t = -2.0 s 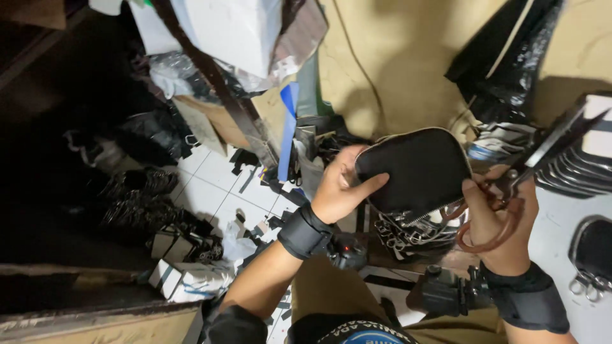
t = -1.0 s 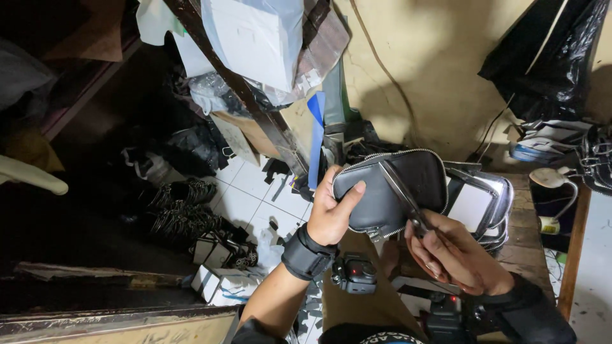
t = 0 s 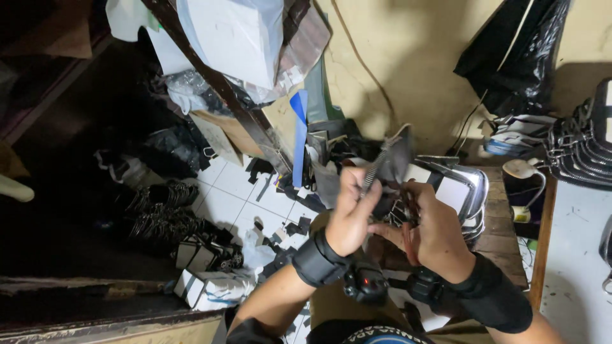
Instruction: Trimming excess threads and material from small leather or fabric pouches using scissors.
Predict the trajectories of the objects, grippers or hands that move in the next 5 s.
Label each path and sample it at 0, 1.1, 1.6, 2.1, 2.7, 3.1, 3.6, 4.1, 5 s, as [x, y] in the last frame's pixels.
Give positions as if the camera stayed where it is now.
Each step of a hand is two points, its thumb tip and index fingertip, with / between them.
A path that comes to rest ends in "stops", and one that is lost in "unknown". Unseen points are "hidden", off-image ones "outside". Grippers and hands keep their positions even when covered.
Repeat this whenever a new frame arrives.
large scissors with brown handles: [405, 199] [452, 178] [608, 184] outside outside [481, 199] [482, 198] [500, 197] [457, 189]
black zippered pouch panel with white lining: [387, 167] [376, 199] [521, 175] outside outside stops
black zippered pouch panel with white lining: [438, 190] [438, 190] [438, 190] [438, 190] [435, 188] [433, 184] [439, 179] [439, 178] [372, 196]
left hand: [373, 186]/[366, 189] [350, 179]/[353, 165] [368, 189]/[367, 174] [385, 192]/[373, 172] [398, 187]/[385, 167] [405, 184]/[388, 162] [422, 179]/[410, 160] [407, 178]/[399, 159] [350, 179]/[339, 164]
right hand: [375, 232]/[404, 187] [417, 195]/[434, 174] [550, 191]/[593, 177] outside outside [471, 211]/[481, 196] [462, 202]/[476, 191] [472, 202]/[488, 190] [431, 202]/[441, 180]

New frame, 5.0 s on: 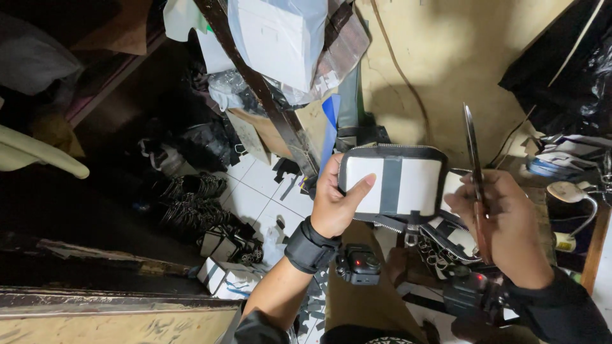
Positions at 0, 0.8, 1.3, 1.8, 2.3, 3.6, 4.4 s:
large scissors with brown handles: [479, 196] [437, 216] [437, 216] [436, 203] [487, 179] [404, 219] [513, 200]
black zippered pouch panel with white lining: [392, 186] [388, 187] [388, 187] [388, 168] [424, 199] [359, 208] [422, 218]
left hand: [371, 176]/[361, 162] [370, 179]/[359, 162] [371, 180]/[360, 162] [388, 183]/[387, 151] [408, 185]/[392, 144] [341, 184]/[330, 177] [392, 191]/[384, 183]
right hand: [451, 206]/[464, 186] [428, 231]/[419, 233] [428, 230]/[424, 231] [418, 233]/[419, 211] [450, 193]/[465, 180] [405, 238]/[394, 234] [477, 213]/[504, 206]

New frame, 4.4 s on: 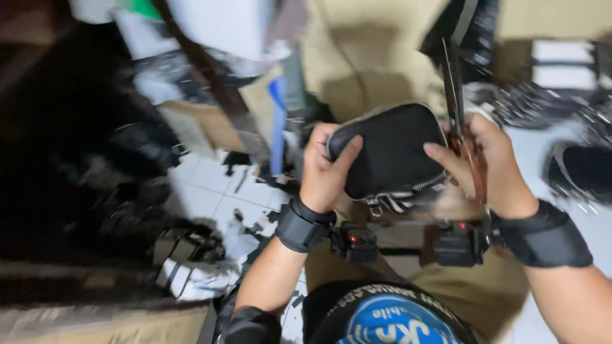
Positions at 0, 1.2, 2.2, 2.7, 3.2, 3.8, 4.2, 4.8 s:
large scissors with brown handles: [457, 132] outside [468, 155] [454, 134] [407, 162] [401, 162] [419, 160] [437, 126]
black zippered pouch panel with white lining: [388, 152] [603, 197] [597, 168] hidden hidden hidden hidden hidden
black zippered pouch panel with embossed logo and clasp: hidden [411, 156] [416, 147] [376, 131] [368, 131] [364, 133] [360, 131] [380, 133]
left hand: [357, 141]/[348, 135] [381, 161]/[369, 146] [396, 149]/[394, 138] [346, 120]/[350, 117] [333, 118]/[339, 119] [339, 122]/[344, 120] [322, 120]/[323, 106] [374, 151]/[375, 139]
right hand: [431, 149]/[451, 139] outside [453, 163]/[460, 148] [435, 153]/[445, 133] [405, 180]/[396, 186] [404, 177]/[390, 184] [393, 184]/[412, 158] [418, 134]/[438, 133]

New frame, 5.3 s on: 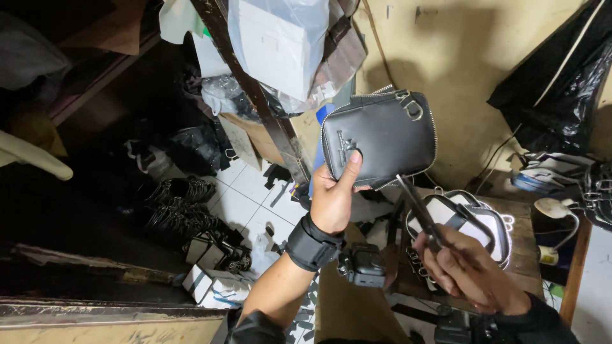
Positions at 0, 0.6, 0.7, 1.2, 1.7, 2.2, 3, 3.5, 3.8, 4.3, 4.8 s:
large scissors with brown handles: [432, 234] [424, 236] [423, 236] [424, 237] [422, 235] [422, 240] [420, 240] [424, 242] [452, 225] [492, 185] [485, 183]
black zippered pouch panel with embossed logo and clasp: [379, 140] [379, 137] [378, 136] [376, 137] [381, 144] [376, 140] [377, 143] [380, 144] [374, 146] [401, 175] [411, 179]
left hand: [356, 157]/[362, 153] [354, 159]/[358, 150] [354, 161]/[360, 153] [353, 160]/[358, 155] [357, 165]/[360, 152] [351, 163]/[358, 160] [354, 168]/[360, 166] [355, 167]/[360, 161] [349, 164]/[351, 160] [374, 175]/[380, 173] [407, 198]/[422, 185]
right hand: [437, 251]/[409, 249] [433, 247]/[404, 254] [432, 246]/[406, 256] [434, 246]/[405, 254] [429, 248]/[401, 252] [430, 252]/[400, 258] [427, 252]/[400, 258] [415, 258]/[407, 256] [441, 251]/[429, 245] [459, 192]/[473, 180] [452, 184]/[464, 177]

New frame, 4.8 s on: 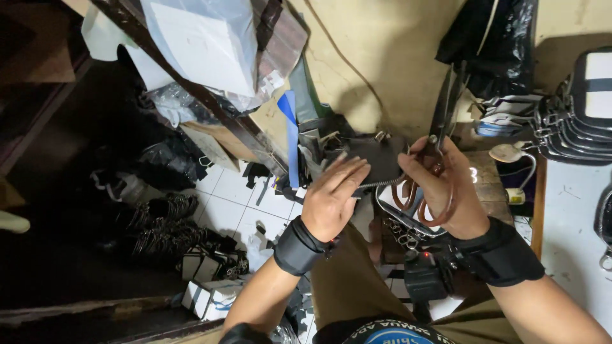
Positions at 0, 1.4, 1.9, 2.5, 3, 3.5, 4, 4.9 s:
large scissors with brown handles: [435, 151] [397, 175] [406, 167] [393, 174] [390, 176] [400, 184] [403, 183] [405, 172]
black zippered pouch panel with embossed logo and clasp: [363, 162] [343, 182] [348, 183] [352, 182] [353, 183] [353, 183] [353, 183] [344, 182]
left hand: [360, 183]/[372, 168] [336, 188]/[339, 181] [340, 188]/[343, 186] [335, 194]/[344, 185] [340, 192]/[344, 195] [337, 188]/[343, 185] [340, 189]/[345, 190] [344, 195]/[350, 179]
right hand: [404, 159]/[416, 150] [358, 181]/[364, 184] [370, 191]/[380, 172] [362, 192]/[367, 179] [362, 186]/[370, 174] [368, 189]/[373, 178] [365, 191]/[373, 178] [373, 185]/[385, 171]

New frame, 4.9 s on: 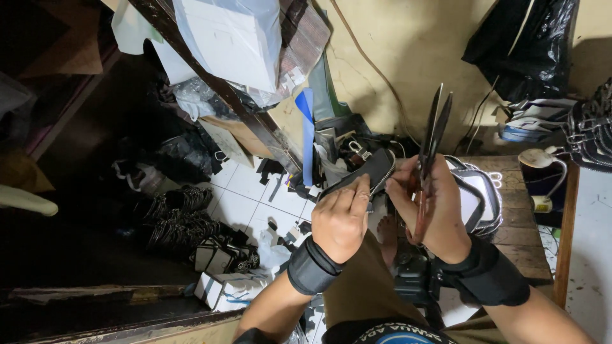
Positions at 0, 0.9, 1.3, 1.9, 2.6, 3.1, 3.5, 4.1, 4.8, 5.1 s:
large scissors with brown handles: [425, 172] [404, 223] [400, 228] [405, 230] [405, 229] [426, 188] [424, 181] stops
black zippered pouch panel with embossed logo and clasp: [361, 180] [311, 148] [307, 147] [309, 148] [313, 150] [334, 161] [344, 165] [350, 171] [346, 170] [351, 175]
left hand: [361, 192]/[368, 177] [329, 174]/[338, 157] [324, 183]/[338, 162] [327, 180]/[339, 164] [330, 181]/[342, 167] [338, 189]/[352, 173] [349, 189]/[361, 176] [348, 196]/[362, 175] [344, 194]/[360, 177] [343, 199]/[361, 178]
right hand: [391, 184]/[404, 171] [420, 235]/[391, 246] [424, 235]/[389, 249] [431, 230]/[394, 251] [427, 230]/[398, 254] [380, 207]/[396, 192] [378, 196]/[398, 186] stops

